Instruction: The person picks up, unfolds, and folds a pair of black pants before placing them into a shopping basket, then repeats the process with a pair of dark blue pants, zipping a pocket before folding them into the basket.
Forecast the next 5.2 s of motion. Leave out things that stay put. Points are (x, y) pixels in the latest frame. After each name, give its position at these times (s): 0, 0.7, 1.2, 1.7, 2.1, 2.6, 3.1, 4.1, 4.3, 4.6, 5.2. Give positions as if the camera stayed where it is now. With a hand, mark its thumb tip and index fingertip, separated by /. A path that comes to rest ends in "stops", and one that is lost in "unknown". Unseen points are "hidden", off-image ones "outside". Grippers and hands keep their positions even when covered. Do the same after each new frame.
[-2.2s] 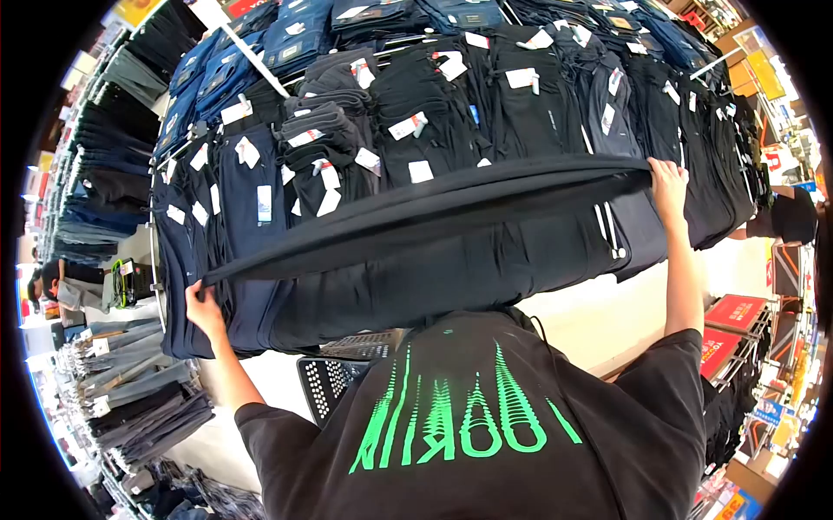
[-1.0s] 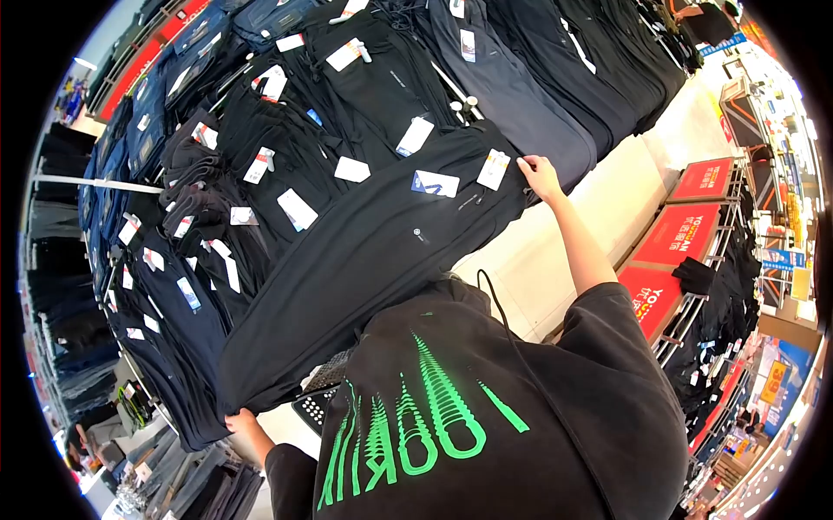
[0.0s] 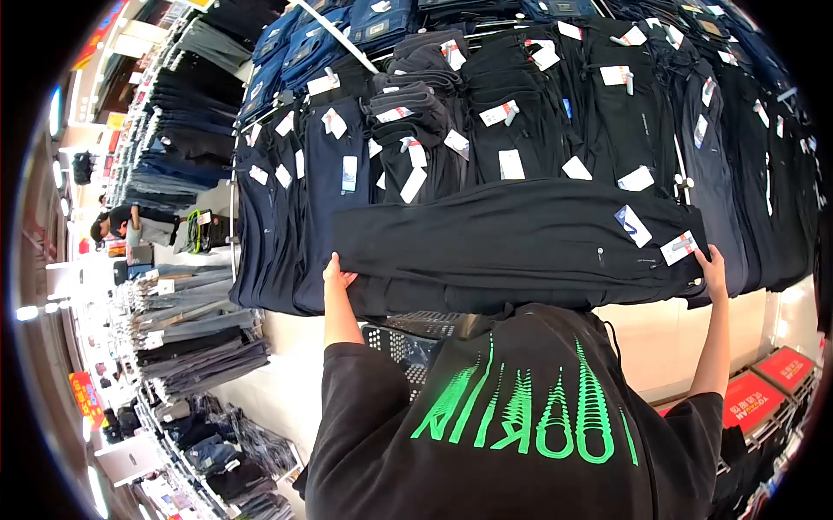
black pants with white and blue tags: (521, 244) (535, 248) (532, 247) (528, 244) (557, 252) (570, 242) (566, 249) (609, 226) (632, 267) (637, 326) (663, 355)
left hand: (335, 250)/(342, 261) (337, 242)/(342, 239) (326, 232)/(334, 233) (317, 240)/(327, 236) (317, 276)/(328, 276) (374, 380)/(381, 368) (391, 418)/(393, 407) (509, 415)/(504, 412) (487, 374)/(476, 372) (577, 365)/(557, 330) (539, 402)/(548, 394)
right hand: (698, 249)/(706, 244) (696, 282)/(707, 280) (699, 269)/(694, 280) (694, 251)/(702, 252) (742, 214)/(747, 206) (695, 147)/(697, 135) (690, 143)/(692, 131) (734, 101)/(725, 66) (763, 180)/(752, 117) (698, 427)/(696, 419) outside

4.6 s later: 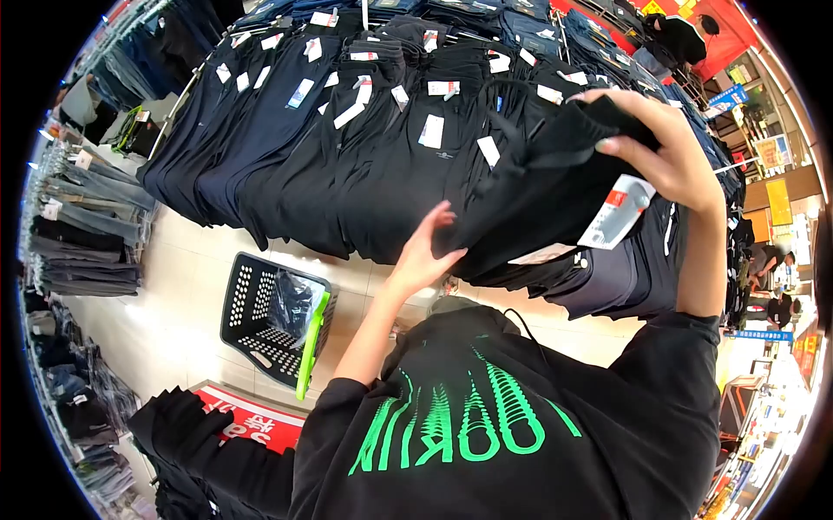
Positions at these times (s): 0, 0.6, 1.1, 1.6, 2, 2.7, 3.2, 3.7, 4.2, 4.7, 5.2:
black pants with white and blue tags: (527, 195) (546, 282) (494, 179) (451, 153) (446, 135) (432, 158) (439, 147) stops
black pants with light blue tag: (328, 162) (328, 162) (328, 162) (328, 162) (328, 162) (328, 162) (328, 162) (328, 162) (328, 162) (328, 162) (346, 169)
black shopping basket with green handle: (276, 318) (276, 318) (276, 318) (276, 318) (276, 318) (276, 318) (277, 312) (247, 304) (215, 282) (207, 271) (204, 266)
left hand: (461, 253)/(446, 204) (412, 307)/(424, 293) (396, 293)/(398, 291) (382, 228)/(388, 228) (391, 191)/(381, 190) (377, 191)/(362, 171) (324, 313)/(312, 321) (281, 297)/(271, 306) (222, 281)/(215, 284) stops
right hand: (604, 142)/(588, 94) (643, 323)/(646, 256) (556, 44)/(552, 19) (457, 57)/(455, 48) (450, 45)/(451, 38) (435, 101)/(435, 81) (383, 163)/(386, 142) (326, 204)/(331, 182) (336, 195)/(339, 185) (354, 129)/(360, 122) (374, 83)/(380, 71)

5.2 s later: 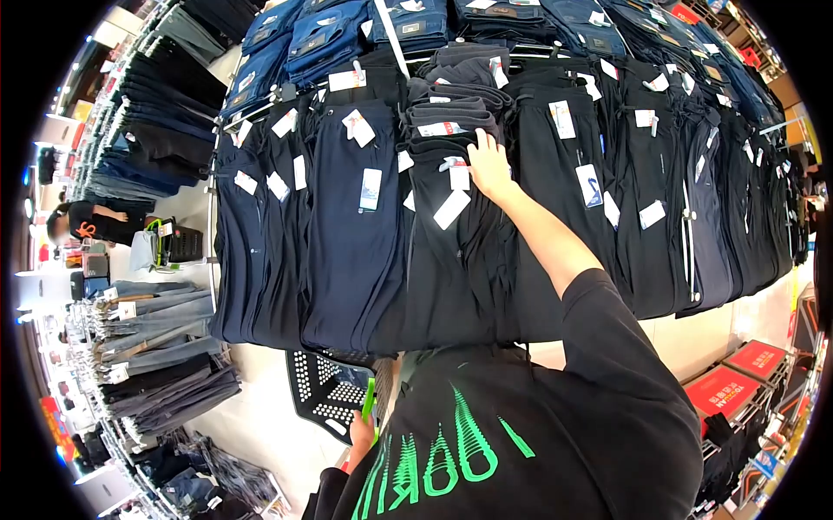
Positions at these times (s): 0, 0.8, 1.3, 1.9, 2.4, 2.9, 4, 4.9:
black pants with light blue tag: (456, 253) (469, 262) (584, 317) (589, 359) (577, 395) (502, 356) (472, 243) (436, 239)
left hand: (371, 415)/(361, 415) (418, 292)/(419, 234) (467, 367)/(478, 354) (472, 462)/(504, 434) (394, 474)/(433, 477) (310, 411)/(325, 405) (319, 277)/(296, 267) (341, 286)/(339, 276)
right hand: (470, 165)/(473, 148) (430, 316)/(437, 298) (701, 419)/(735, 374) (808, 283)/(804, 250) unknown

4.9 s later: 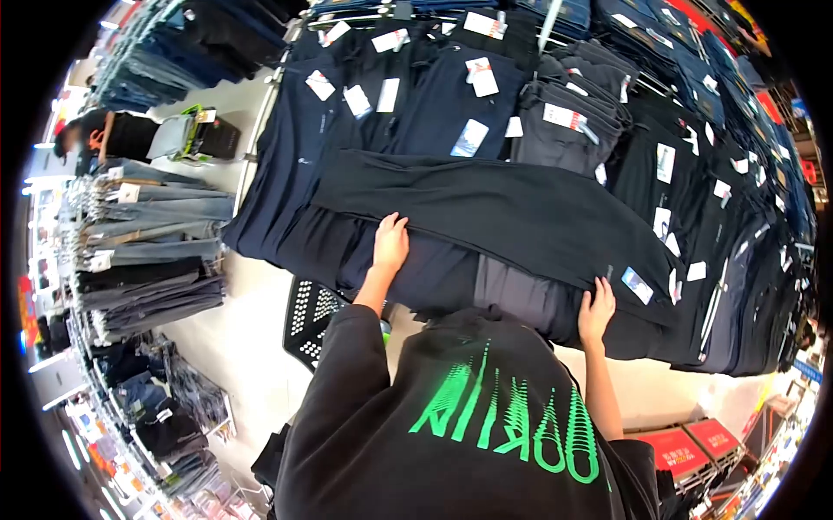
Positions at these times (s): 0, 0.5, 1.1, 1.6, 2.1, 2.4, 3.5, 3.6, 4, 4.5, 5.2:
black pants with light blue tag: (501, 214) (500, 213) (496, 210) (499, 213) (511, 218) (544, 233) (573, 233) (576, 233) (597, 245) (608, 255) (705, 283)
left hand: (404, 230)/(404, 218) (343, 202)/(323, 197) (339, 188)/(321, 191) (340, 194)/(338, 201) (318, 195)/(316, 203) (337, 197)/(346, 202) (508, 222)/(509, 222) (516, 223)/(515, 223) (510, 215)/(505, 212) (571, 234)/(566, 218) (739, 329)/(738, 313)

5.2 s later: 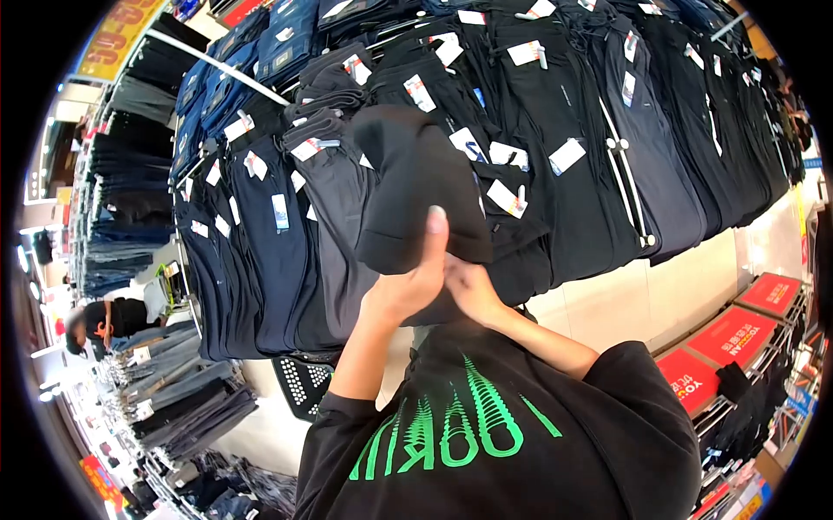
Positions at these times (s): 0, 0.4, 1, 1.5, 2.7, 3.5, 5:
black pants with light blue tag: (423, 195) (454, 201) (520, 175) (450, 170) (401, 222) (387, 236) (378, 255)
left hand: (436, 222)/(437, 201) (479, 244)/(477, 214) (576, 251)/(565, 223) (402, 272)/(389, 228) (298, 275)/(304, 258) (309, 310)/(314, 295) (377, 208)/(371, 196)
right hand: (446, 277)/(435, 259) (450, 207)/(440, 190) (573, 145)/(566, 133) (514, 136)/(510, 120) (501, 187)/(493, 189) (480, 210)/(488, 211) (397, 246)/(391, 244)

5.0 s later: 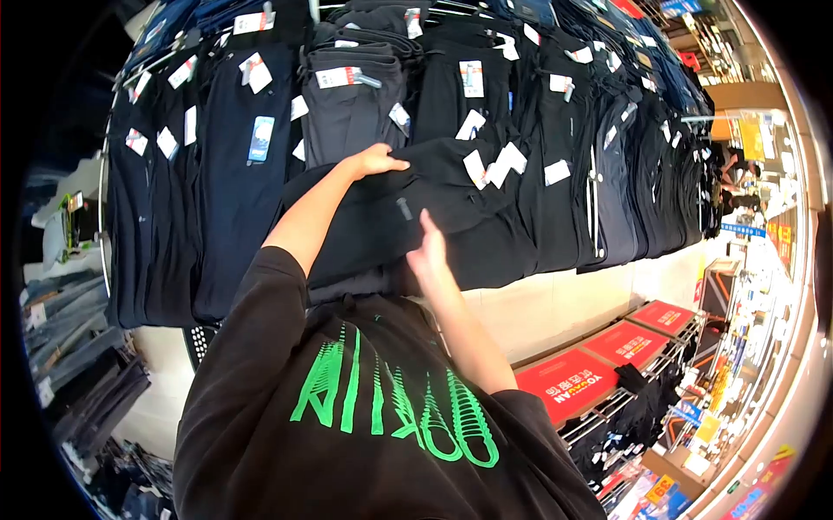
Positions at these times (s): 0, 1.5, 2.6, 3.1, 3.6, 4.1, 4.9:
black pants with light blue tag: (391, 214) (360, 195) (304, 243) (246, 326) (241, 345) (251, 339) (251, 339)
left hand: (408, 166)/(387, 151) (324, 232)/(320, 243) (213, 460)/(211, 441) (219, 475)/(215, 465) (237, 450)/(238, 438) (273, 407)/(275, 402) (284, 294)/(261, 273)
right hand: (425, 210)/(411, 206) (337, 286)/(333, 241) (245, 399)/(233, 383) (202, 404)/(209, 411) (198, 388)/(195, 372) (253, 345)/(256, 334) (347, 264)/(352, 242)

